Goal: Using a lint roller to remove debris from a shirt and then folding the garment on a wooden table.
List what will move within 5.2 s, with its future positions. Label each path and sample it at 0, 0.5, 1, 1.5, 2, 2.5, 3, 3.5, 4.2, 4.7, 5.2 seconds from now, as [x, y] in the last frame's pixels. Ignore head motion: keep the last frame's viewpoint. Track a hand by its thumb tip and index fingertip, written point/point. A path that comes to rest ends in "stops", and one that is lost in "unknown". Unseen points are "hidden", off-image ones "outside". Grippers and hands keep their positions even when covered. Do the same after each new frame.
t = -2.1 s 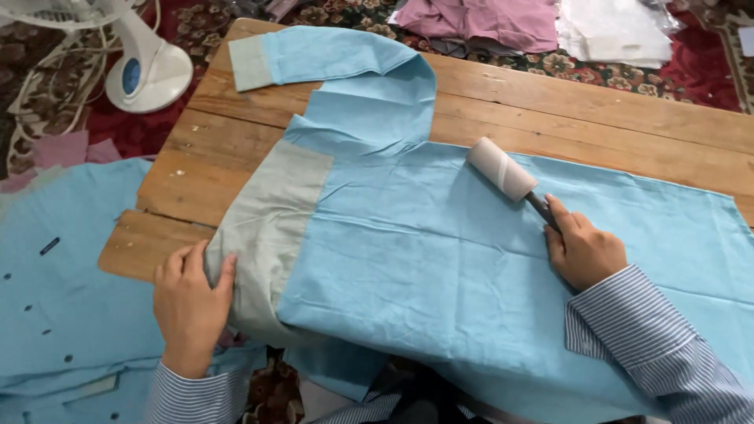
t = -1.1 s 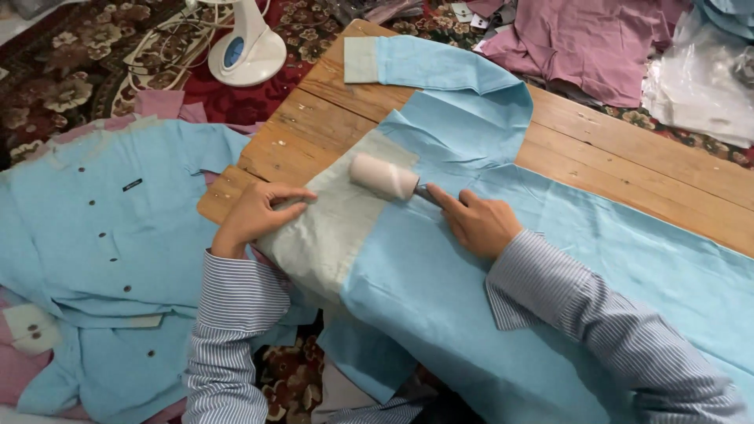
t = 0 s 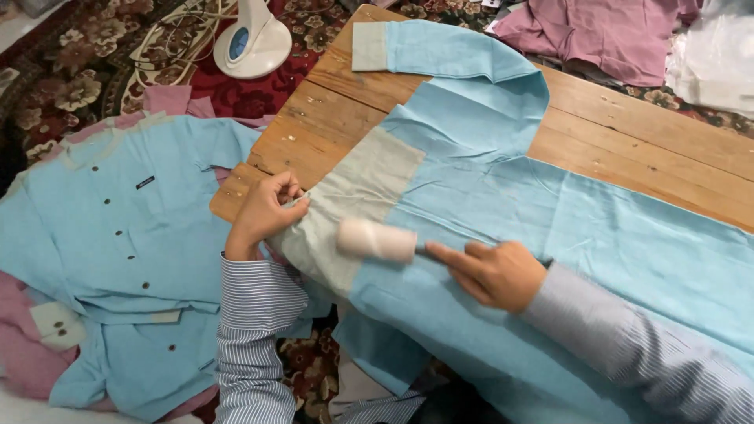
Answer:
light blue shirt with grey-green yoke and cuffs: [518, 236] [522, 271] [530, 274] [526, 289] [506, 284] [481, 280] [460, 282] [467, 280] [520, 283] [536, 237] [552, 240]
lint roller with dark handle: [390, 244] [524, 203] [592, 238] [626, 407] [649, 320] [730, 285] outside outside outside outside outside
left hand: [306, 206]/[290, 200] [299, 205]/[284, 206] [290, 211]/[274, 210] [278, 217]/[268, 214] [271, 214]/[259, 211] [251, 218]/[239, 215] [246, 212]/[239, 223] [252, 208]/[245, 201] [295, 188]/[279, 183] [360, 75]/[350, 68] [327, 198]/[300, 156]
right hand: [458, 265]/[433, 241] [578, 251]/[560, 220] [665, 277]/[644, 255] outside/[678, 393] [732, 367]/[704, 336] outside outside outside outside outside outside

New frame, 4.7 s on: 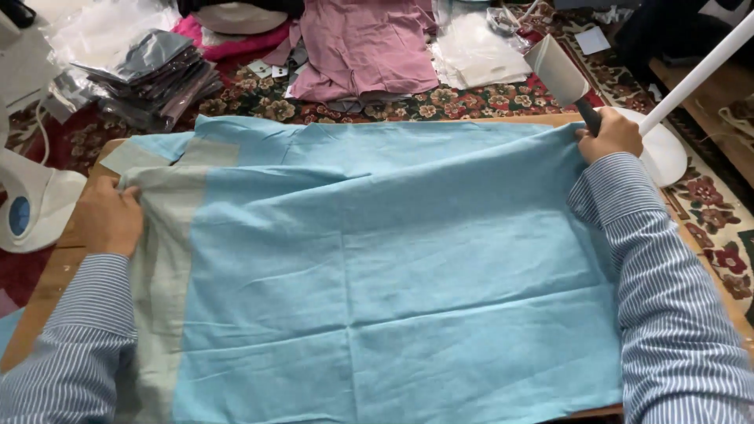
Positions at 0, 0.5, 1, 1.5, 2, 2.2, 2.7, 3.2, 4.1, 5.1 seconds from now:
light blue shirt with grey-green yoke and cuffs: [371, 253] [376, 253] [379, 264] [377, 258] [377, 261] [373, 260] [378, 259] [379, 264] [384, 265] [371, 257]
lint roller with dark handle: [565, 81] [611, 186] [665, 258] [568, 283] [379, 334] [549, 275] [458, 294] [585, 283] [647, 299] [434, 254]
left hand: [131, 194]/[118, 192] [146, 334]/[96, 306] [137, 401]/[134, 350] [130, 396]/[128, 347] [123, 397]/[116, 341] [124, 401]/[114, 344] [126, 400]/[109, 341] [126, 406]/[100, 347] [132, 415]/[107, 353] [127, 388]/[92, 348]
right hand: [582, 136]/[590, 126] [621, 244]/[644, 250] [687, 322]/[707, 324] [596, 365]/[594, 326] [440, 398]/[427, 359] [569, 354]/[571, 317] [464, 381]/[478, 336] [561, 346]/[595, 318] [618, 357]/[646, 324] [488, 327]/[470, 283]

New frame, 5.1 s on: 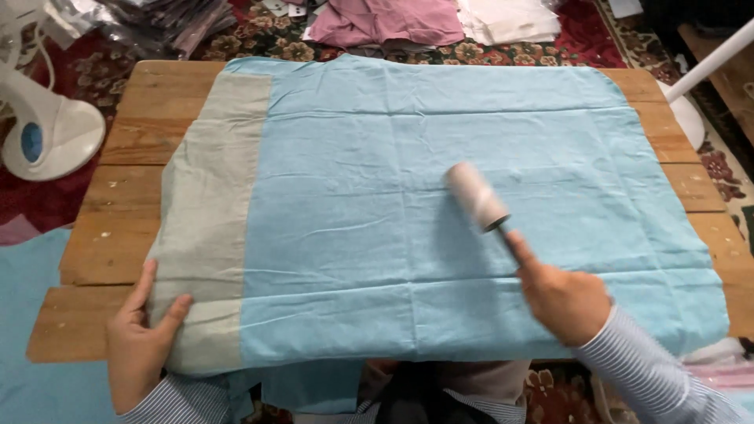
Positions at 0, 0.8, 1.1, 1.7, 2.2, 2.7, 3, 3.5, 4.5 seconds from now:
light blue shirt with grey-green yoke and cuffs: [418, 206] [418, 210] [420, 199] [401, 191] [400, 192] [397, 191] [403, 191] [418, 189] [400, 188]
lint roller with dark handle: [483, 206] [248, 293] [247, 213] [212, 265] [207, 234] [230, 199] [335, 243] [371, 151] [214, 209]
left hand: [188, 306]/[152, 266] [192, 306]/[150, 263] [176, 311]/[117, 266] [159, 319]/[84, 273] [158, 321]/[84, 275] [155, 319]/[95, 274] [187, 284]/[151, 246] [193, 257]/[159, 211] [181, 304]/[177, 312]
right hand: [529, 277]/[518, 234] [320, 279]/[294, 262] [300, 231]/[292, 217] [278, 267]/[267, 254] [268, 235]/[266, 221] [291, 211]/[281, 198] [389, 232]/[380, 223] [414, 172]/[408, 155] [270, 229]/[267, 219]

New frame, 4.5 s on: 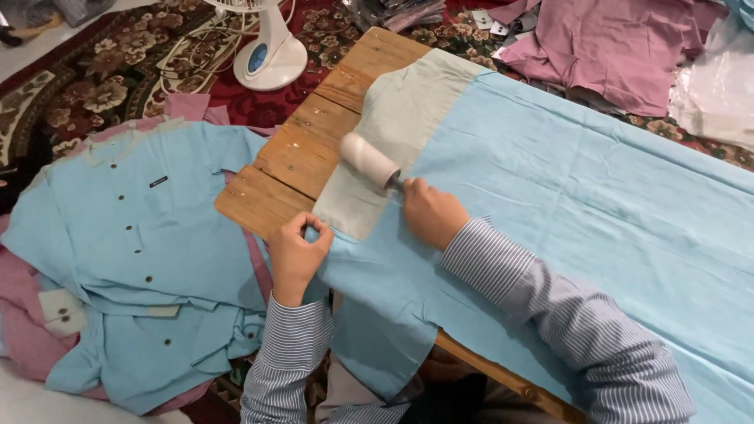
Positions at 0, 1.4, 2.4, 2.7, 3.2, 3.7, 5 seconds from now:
light blue shirt with grey-green yoke and cuffs: [542, 224] [552, 228] [554, 245] [549, 243] [551, 241] [568, 251] [568, 251]
lint roller with dark handle: [377, 166] [462, 202] [567, 214] [478, 329] [460, 340] [576, 282] [587, 396]
left hand: [324, 228]/[319, 233] [317, 235]/[309, 241] [319, 243]/[313, 238] [317, 243]/[311, 242] [329, 237]/[318, 237] [493, 376]/[500, 355] [563, 423]/[556, 328]
right hand: [411, 204]/[412, 194] [496, 249]/[490, 221] [607, 275]/[596, 244] [557, 383]/[530, 330] [532, 405]/[519, 353] [641, 347]/[618, 313] outside

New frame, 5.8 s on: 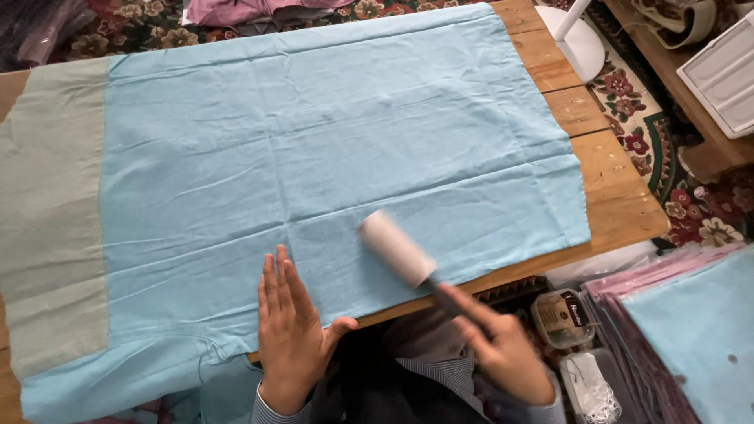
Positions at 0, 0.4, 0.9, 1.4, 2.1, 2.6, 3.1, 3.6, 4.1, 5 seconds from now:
light blue shirt with grey-green yoke and cuffs: [295, 183] [295, 183] [295, 183] [295, 183] [295, 183] [297, 175] [297, 182] [312, 184] [314, 192] [301, 148]
lint roller with dark handle: [406, 258] [497, 171] [514, 129] [387, 230] [457, 200] [587, 172] [614, 136] [586, 163] [553, 127] [496, 65]
left hand: [363, 323]/[289, 261] [462, 326]/[448, 268] [465, 326]/[460, 273] [456, 317]/[453, 277] [456, 343]/[452, 296] [111, 371]/[40, 376] [126, 401]/outside outside unknown
right hand: [461, 326]/[448, 284] [509, 239]/[517, 205] [531, 190]/[533, 155] [457, 272]/[438, 236] [493, 268]/[489, 229] [579, 225]/[603, 224] [583, 187]/[609, 203] [578, 220]/[594, 232] [649, 180]/[643, 184] [517, 120]/[523, 115]

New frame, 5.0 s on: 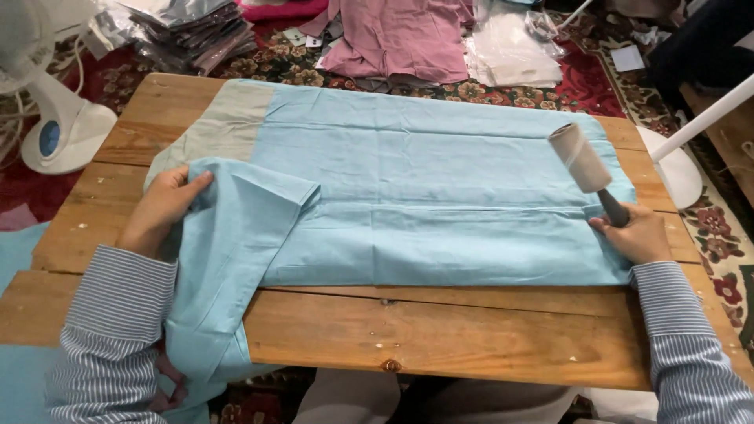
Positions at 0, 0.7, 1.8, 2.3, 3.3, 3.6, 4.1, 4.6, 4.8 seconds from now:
light blue shirt with grey-green yoke and cuffs: [383, 194] [394, 198] [385, 200] [383, 207] [381, 212] [383, 210] [400, 195] [400, 189] [401, 188]
lint roller with dark handle: [588, 170] [603, 188] [606, 189] [588, 281] [442, 265] [609, 250] [313, 266] [224, 280] [270, 263]
left hand: [204, 178]/[208, 183] [214, 242]/[159, 194] [253, 208]/[228, 162] [197, 283]/[138, 237] [158, 285]/[119, 232] [157, 287]/[123, 239] [175, 273]/[162, 265] [176, 270]/[171, 248] [174, 272]/[168, 248]
right hand: [598, 225]/[606, 222] [615, 232]/[617, 228] [612, 232]/[628, 234] [596, 347]/[605, 316] [474, 330]/[481, 289] [606, 310]/[622, 286] [346, 333]/[342, 288] [262, 348]/[256, 299] [287, 338]/[288, 289]

